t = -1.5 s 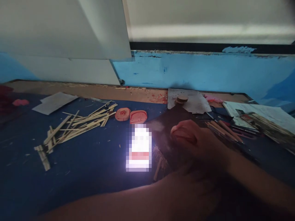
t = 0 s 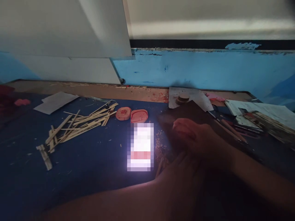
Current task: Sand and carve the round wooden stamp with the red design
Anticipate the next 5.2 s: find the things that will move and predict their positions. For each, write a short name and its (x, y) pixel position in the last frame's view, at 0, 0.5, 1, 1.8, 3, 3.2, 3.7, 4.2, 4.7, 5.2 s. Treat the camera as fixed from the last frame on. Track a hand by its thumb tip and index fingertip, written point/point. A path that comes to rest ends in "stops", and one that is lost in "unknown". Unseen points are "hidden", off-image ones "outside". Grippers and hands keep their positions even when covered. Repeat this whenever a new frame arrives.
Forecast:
round wooden stamp with red design: (184, 130) (182, 130) (184, 128) (182, 129) (181, 131) (189, 128) (188, 128) (181, 136) (177, 134) (187, 126)
left hand: (213, 215)/(212, 163) (211, 217)/(213, 164) (211, 213)/(212, 163) (212, 215)/(213, 164) (218, 219)/(216, 165) (213, 217)/(213, 165) (215, 212)/(215, 166) (219, 218)/(217, 165) (221, 209)/(218, 166) (213, 194)/(191, 150)
right hand: (179, 135)/(174, 126) (178, 135)/(172, 126) (178, 134)/(173, 125) (178, 133)/(173, 125) (177, 135)/(171, 128) (185, 123)/(181, 120) (185, 125)/(182, 120) (178, 137)/(174, 126) (176, 137)/(172, 125) (182, 129)/(181, 118)

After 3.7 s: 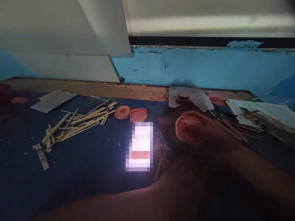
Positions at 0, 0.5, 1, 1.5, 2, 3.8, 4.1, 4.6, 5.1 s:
round wooden stamp with red design: (188, 128) (180, 136) (177, 134) (187, 125) (184, 127) (193, 132) (188, 133) (185, 126) (177, 125)
left hand: (215, 213)/(215, 166) (219, 219)/(217, 165) (222, 210)/(218, 167) (213, 195)/(191, 150) (216, 201)/(189, 151) (216, 216)/(190, 151) (216, 210)/(196, 151) (211, 205)/(195, 153) (207, 187)/(197, 151)
right hand: (185, 125)/(182, 120) (178, 137)/(174, 126) (175, 137)/(171, 125) (182, 129)/(181, 117) (180, 129)/(177, 118) (189, 135)/(183, 127) (186, 133)/(181, 126) (180, 131)/(174, 122) (171, 131)/(168, 119)

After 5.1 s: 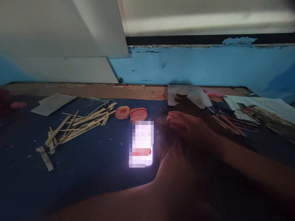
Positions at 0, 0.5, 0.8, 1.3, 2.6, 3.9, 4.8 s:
round wooden stamp with red design: (177, 122) (177, 123) (179, 120) (172, 129) (202, 133) (199, 127) (194, 132)
left hand: (208, 179)/(197, 147) (205, 187)/(194, 157) (202, 186)/(196, 160) unknown
right hand: (172, 128)/(168, 116) (172, 129)/(167, 119) (173, 128)/(168, 119) (170, 133)/(164, 122) (202, 130)/(196, 123) (210, 122)/(198, 121) (203, 142)/(192, 131)

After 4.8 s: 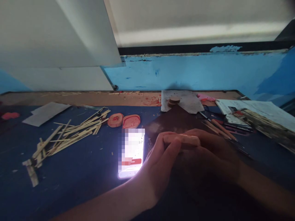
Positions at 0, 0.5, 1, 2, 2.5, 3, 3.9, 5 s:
round wooden stamp with red design: (182, 141) (187, 154) (186, 138) (188, 136) (187, 135) (184, 139) (188, 136) (186, 137)
left hand: (177, 139)/(187, 143) (197, 165)/(181, 132) (185, 179)/(170, 142) (188, 179)/(170, 143) stops
right hand: (191, 150)/(180, 139) (196, 147)/(177, 134) (183, 142)/(185, 122) (180, 143)/(180, 132) (179, 143)/(181, 132) (179, 142)/(181, 131) (180, 141)/(182, 131) (180, 141)/(179, 140)

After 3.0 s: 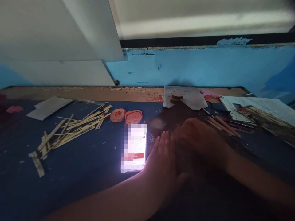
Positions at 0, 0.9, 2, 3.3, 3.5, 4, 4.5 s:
round wooden stamp with red design: (187, 134) (191, 132) (189, 133) (186, 135) (183, 143) (184, 136) (190, 132)
right hand: (182, 138)/(183, 127) (182, 137)/(185, 126) (182, 136)/(182, 136) (183, 136)/(181, 132) (182, 138)/(178, 134) (182, 136)/(179, 134) (183, 136)/(182, 126)

